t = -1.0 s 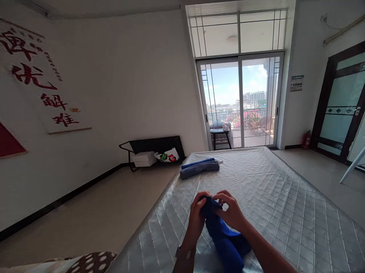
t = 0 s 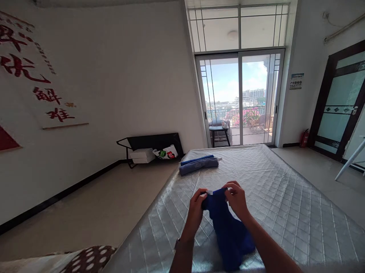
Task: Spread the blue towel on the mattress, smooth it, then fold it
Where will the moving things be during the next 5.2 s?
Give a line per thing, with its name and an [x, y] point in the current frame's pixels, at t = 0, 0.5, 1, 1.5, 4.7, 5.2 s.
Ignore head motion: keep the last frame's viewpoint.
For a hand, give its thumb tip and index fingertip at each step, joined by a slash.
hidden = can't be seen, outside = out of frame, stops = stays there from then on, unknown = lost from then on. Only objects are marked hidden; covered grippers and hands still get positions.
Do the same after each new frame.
blue towel: [228, 229] [230, 229] [231, 229] [226, 226] hidden [240, 245]
left hand: [207, 193]/[208, 193] [206, 197]/[212, 198] [216, 199]/[218, 196] [210, 192]/[209, 188] unknown
right hand: [225, 191]/[221, 189] [223, 189]/[221, 188] [221, 189]/[220, 185] [216, 196]/[216, 186] unknown

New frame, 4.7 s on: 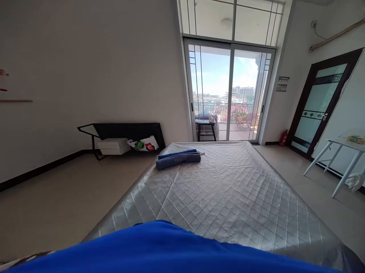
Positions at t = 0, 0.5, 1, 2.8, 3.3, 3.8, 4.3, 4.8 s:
blue towel: hidden [214, 239] [208, 152] [203, 205] [202, 208] stops

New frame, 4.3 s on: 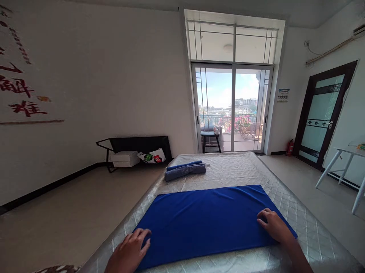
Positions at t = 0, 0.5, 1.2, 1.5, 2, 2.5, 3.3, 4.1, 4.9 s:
left hand: [148, 238]/[153, 235] [215, 198]/[216, 197] [210, 196]/[211, 190] [210, 196]/[211, 190] [209, 195]/[209, 189] [206, 194]/[206, 189] [205, 195]/[205, 188] [204, 195]/[204, 189] [168, 198]/[167, 192]
right hand: [258, 217]/[255, 218] [258, 220]/[256, 218] [232, 204]/[228, 201] [211, 195]/[209, 191] [240, 191]/[240, 185] [254, 189]/[255, 183] [207, 198]/[209, 190] [251, 189]/[253, 184] [251, 190]/[253, 184]

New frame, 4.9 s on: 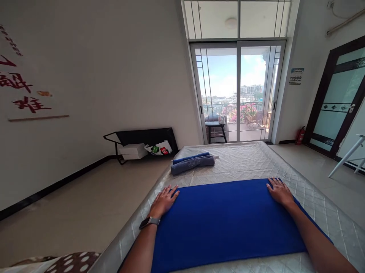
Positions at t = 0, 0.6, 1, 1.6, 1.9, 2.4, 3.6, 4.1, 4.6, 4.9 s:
right hand: [267, 183]/[267, 177] [267, 183]/[268, 177] [267, 182]/[267, 174] [202, 199]/[202, 190] [245, 187]/[244, 180] [270, 183]/[271, 177] stops

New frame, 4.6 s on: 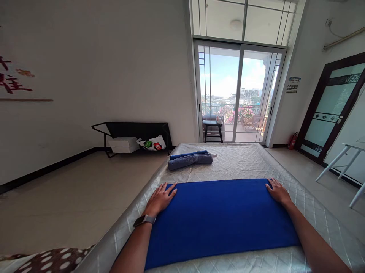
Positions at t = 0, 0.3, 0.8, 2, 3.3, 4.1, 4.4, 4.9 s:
right hand: [266, 183]/[267, 177] [266, 183]/[267, 177] [266, 183]/[267, 177] [269, 184]/[267, 180] [265, 183]/[264, 177] [226, 187]/[227, 179] [212, 193]/[213, 184] [267, 184]/[267, 178]

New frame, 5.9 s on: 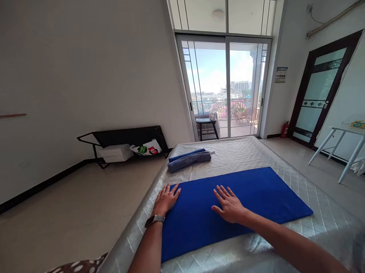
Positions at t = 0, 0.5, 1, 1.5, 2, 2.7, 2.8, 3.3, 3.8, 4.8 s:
left hand: [178, 190]/[177, 182] [178, 189]/[176, 182] [178, 189]/[176, 182] [179, 189]/[177, 182] [178, 189]/[177, 181] [178, 189]/[177, 182] [178, 190]/[177, 182] [186, 186]/[185, 180] [240, 183]/[236, 176] [174, 191]/[169, 184]
right hand: [212, 205]/[212, 189] [275, 185]/[276, 177] [236, 196]/[237, 181] [253, 204]/[253, 189] [282, 192]/[285, 182] [264, 171]/[265, 165] stops

